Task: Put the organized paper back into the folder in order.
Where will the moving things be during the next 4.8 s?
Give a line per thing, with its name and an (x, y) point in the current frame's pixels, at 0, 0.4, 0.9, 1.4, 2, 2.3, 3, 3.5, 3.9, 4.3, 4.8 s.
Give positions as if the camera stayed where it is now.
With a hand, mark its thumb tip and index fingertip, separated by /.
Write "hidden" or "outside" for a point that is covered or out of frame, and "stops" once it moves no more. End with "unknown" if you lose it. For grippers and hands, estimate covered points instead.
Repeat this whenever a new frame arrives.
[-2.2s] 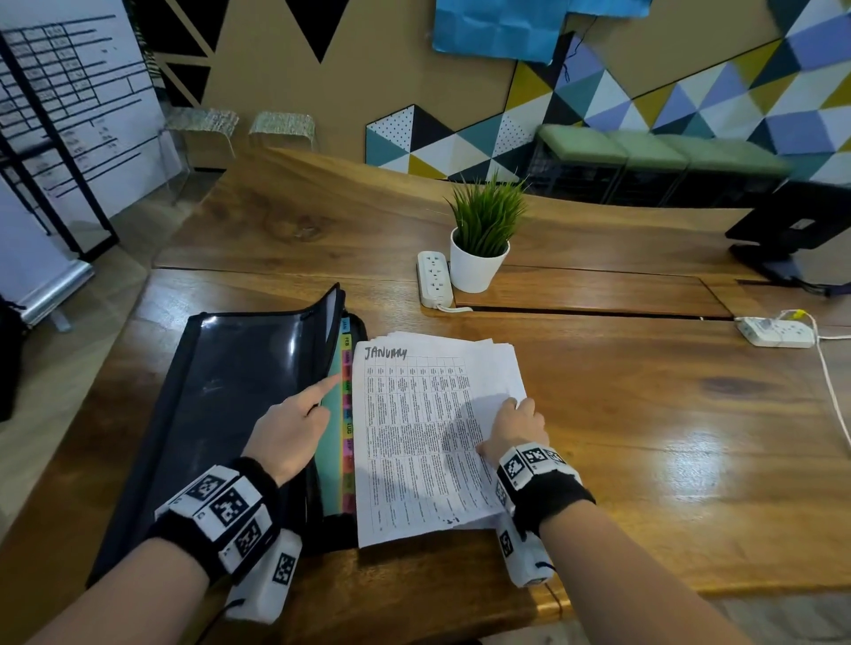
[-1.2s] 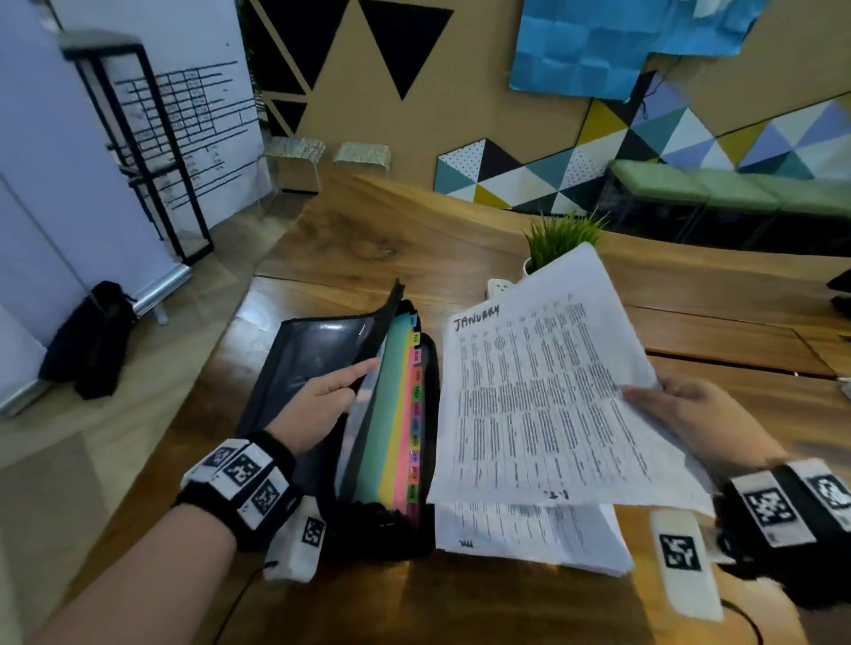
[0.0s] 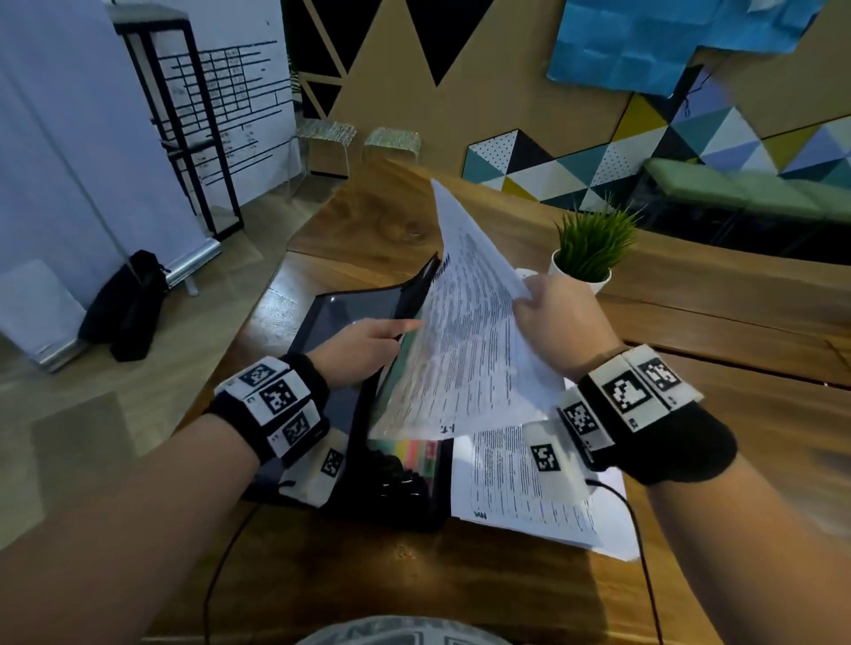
black accordion folder with colored dividers: (366, 412) (381, 403) (388, 392) (392, 386) (405, 391) (407, 389) (395, 386) (403, 389) (396, 380) (387, 379) (387, 379)
printed papers marked January: (465, 343) (426, 365) (411, 371) (395, 368) hidden hidden hidden hidden hidden hidden hidden
printed papers marked February: (521, 485) (521, 485) (521, 485) (521, 485) (521, 485) (577, 435) (547, 442) (542, 446) (552, 447) (553, 444) (541, 428)
left hand: (386, 345)/(419, 317) (390, 344)/(424, 313) (384, 334)/(415, 293) (371, 334)/(404, 296) (380, 348)/(406, 305) (379, 352)/(407, 308) (390, 351)/(422, 314) (393, 362)/(426, 321) (345, 342)/(383, 297) (335, 340)/(377, 296) (337, 339)/(374, 293)
right hand: (521, 294)/(525, 315) (448, 363)/(451, 365) (423, 359)/(432, 363) (420, 359)/(416, 358) (578, 489)/(630, 484) (630, 479)/(630, 478) (593, 482)/(600, 482) (567, 471)/(593, 469) (595, 473)/(605, 471) (574, 463)/(598, 444) (565, 463)/(607, 442)

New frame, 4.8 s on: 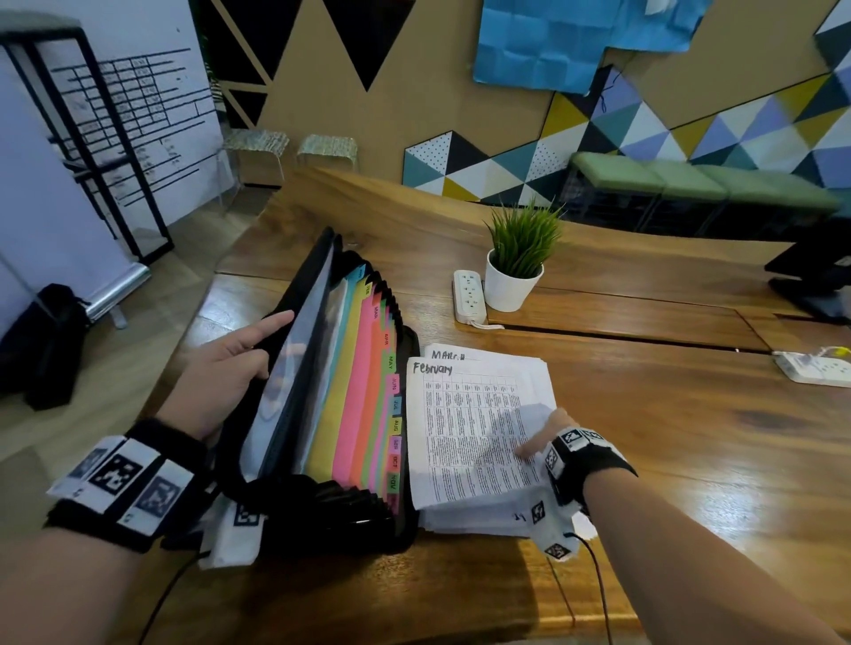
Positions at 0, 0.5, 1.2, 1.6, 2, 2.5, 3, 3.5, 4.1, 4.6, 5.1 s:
printed papers marked February: (475, 436) (490, 416) (485, 422) (472, 428) (477, 420) (499, 456) (569, 368) (489, 334) (438, 331) (420, 324) (417, 303)
left hand: (263, 369)/(300, 316) (268, 370)/(308, 319) (267, 359)/(302, 310) (265, 351)/(298, 304) (250, 346)/(288, 294) (262, 356)/(294, 302) (267, 357)/(298, 304) (277, 355)/(311, 306) (280, 346)/(308, 299) (295, 343)/(321, 297) (298, 341)/(325, 297)
right hand: (516, 458)/(553, 431) (516, 454)/(557, 430) (515, 453)/(547, 446) (522, 452)/(556, 445) (547, 459)/(549, 455) (553, 499)/(560, 478) (627, 422)/(622, 380) (580, 359)/(546, 323) (540, 346)/(516, 331) (484, 311)/(465, 291) (493, 303)/(479, 283)

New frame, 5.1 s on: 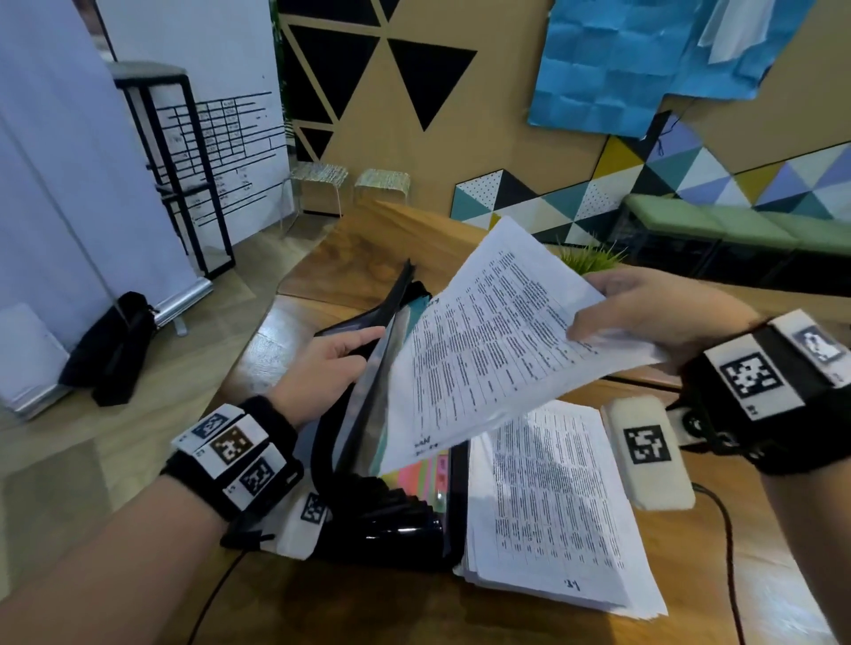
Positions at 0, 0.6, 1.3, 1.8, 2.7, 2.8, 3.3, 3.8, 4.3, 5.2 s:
black accordion folder with colored dividers: (379, 432) (380, 431) (379, 435) (390, 428) (403, 409) (401, 409) (394, 407) (403, 411) (397, 409) (382, 416)
printed papers marked February: (495, 346) (520, 356) (456, 369) (448, 374) (415, 391) (417, 391) hidden hidden hidden hidden
printed papers marked March: (548, 499) (548, 499) (548, 499) (548, 499) (548, 499) (548, 499) (548, 499) (589, 502) (631, 509) (593, 388)
left hand: (358, 368)/(387, 327) (350, 367)/(376, 329) (366, 361)/(395, 320) (368, 360)/(385, 319) (368, 354)/(386, 310) (365, 348)/(381, 307) (341, 346)/(369, 302) (346, 350)/(379, 305) (337, 351)/(374, 308) (334, 350)/(367, 306)
right hand: (564, 349)/(547, 326) (592, 354)/(585, 341) (510, 369)/(498, 344) (478, 399)/(474, 382) (411, 392)/(404, 422) (418, 395)/(417, 430) (497, 418)/(513, 396) (625, 537)/(663, 518) (680, 535)/(682, 530) (714, 388)/(670, 338)

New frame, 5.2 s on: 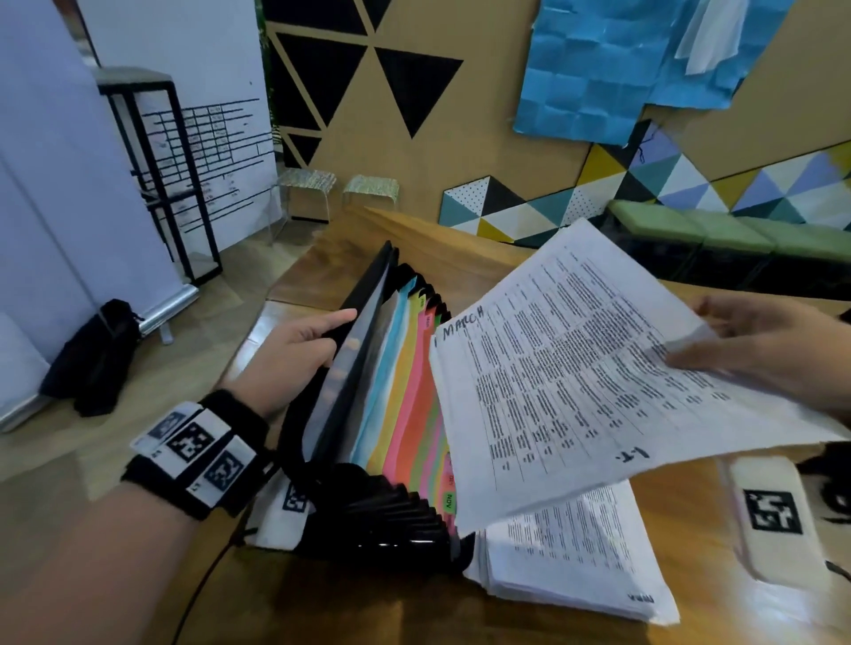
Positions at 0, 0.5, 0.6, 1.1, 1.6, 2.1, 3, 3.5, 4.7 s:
black accordion folder with colored dividers: (375, 419) (370, 428) (371, 430) (366, 428) (381, 425) (380, 415) (393, 395) (375, 410) (386, 413)
printed papers marked March: (578, 383) (506, 383) (478, 359) (470, 393) (457, 378) (410, 410) hidden hidden hidden
printed papers marked April: (569, 545) (569, 545) (569, 545) (569, 545) (569, 545) (569, 545) (569, 545) (641, 493) (632, 481)
left hand: (327, 355)/(359, 310) (331, 357)/(363, 316) (333, 357)/(363, 316) (327, 353)/(355, 311) (336, 358)/(367, 314) (323, 355)/(357, 306) (320, 335)/(360, 297) (337, 338)/(369, 327) (338, 352)/(375, 333)
right hand: (692, 384)/(651, 338) (568, 354)/(566, 332) (553, 338)/(550, 316) (549, 387)/(533, 379) (473, 377)/(468, 366) (402, 426)/(408, 426) (596, 546)/(647, 525) (659, 526)/(655, 531) (644, 525)/(628, 521)

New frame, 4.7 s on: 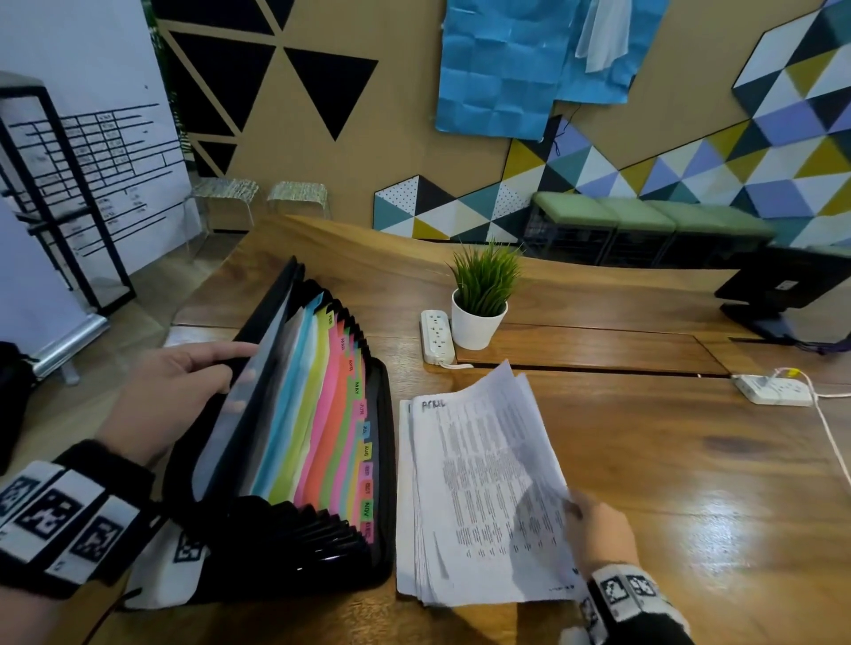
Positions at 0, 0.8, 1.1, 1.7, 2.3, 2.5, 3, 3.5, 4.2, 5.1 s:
black accordion folder with colored dividers: (286, 439) (286, 436) (286, 438) (291, 439) (291, 440) (287, 435) (268, 432) (266, 439) (274, 446) (273, 448)
printed papers marked April: (492, 489) (522, 489) (551, 473) (551, 471) (544, 479) (539, 482) (571, 347) (318, 408) (354, 359) (342, 364)
left hand: (225, 380)/(264, 354) (224, 387)/(260, 342) (227, 390)/(261, 342) (240, 384)/(273, 342) (235, 381)/(267, 342) (212, 377)/(246, 327) (180, 372)/(212, 318) (189, 375)/(224, 322) (204, 372)/(238, 323) (204, 372)/(240, 325)
right hand: (570, 505)/(556, 503) (564, 499)/(567, 499) (599, 506)/(612, 517) (603, 500)/(607, 492) (569, 524)/(606, 515) (588, 499)/(604, 504) (642, 416)/(645, 377) (567, 410)/(516, 342) (459, 357)/(434, 321) (424, 341)/(411, 299)

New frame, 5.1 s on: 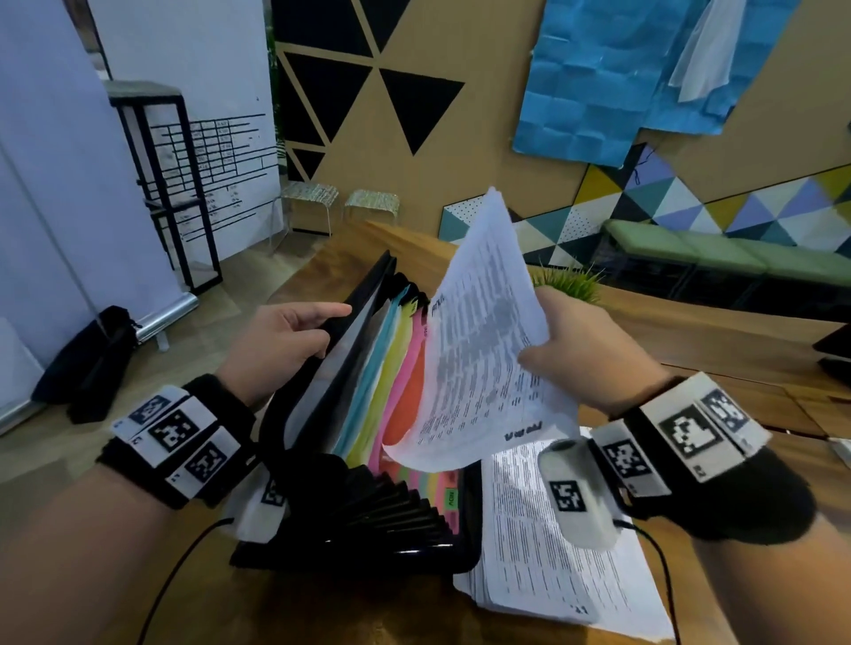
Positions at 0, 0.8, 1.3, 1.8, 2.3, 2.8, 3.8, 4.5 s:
black accordion folder with colored dividers: (370, 426) (373, 423) (364, 395) (347, 392) (344, 390) (336, 389) (338, 389) (346, 393)
printed papers marked April: (479, 352) (413, 396) (377, 356) (376, 357) (368, 355) (354, 349) (361, 348) (365, 349)
printed papers marked May: (552, 552) (552, 552) (552, 552) (552, 552) (579, 498) (586, 496) (550, 498) (556, 516)
left hand: (320, 350)/(356, 312) (315, 348)/(345, 304) (273, 339)/(301, 297) (265, 330)/(314, 300) (306, 355)/(294, 329) (261, 358)/(344, 311) (289, 372)/(344, 311) (291, 372)/(351, 325)
right hand: (522, 348)/(511, 308) (423, 404)/(427, 413) (557, 427)/(574, 431) (634, 559)/(650, 549) (632, 538)/(640, 541) (631, 547)/(631, 545) (589, 546)/(590, 546) (599, 540)/(591, 533)

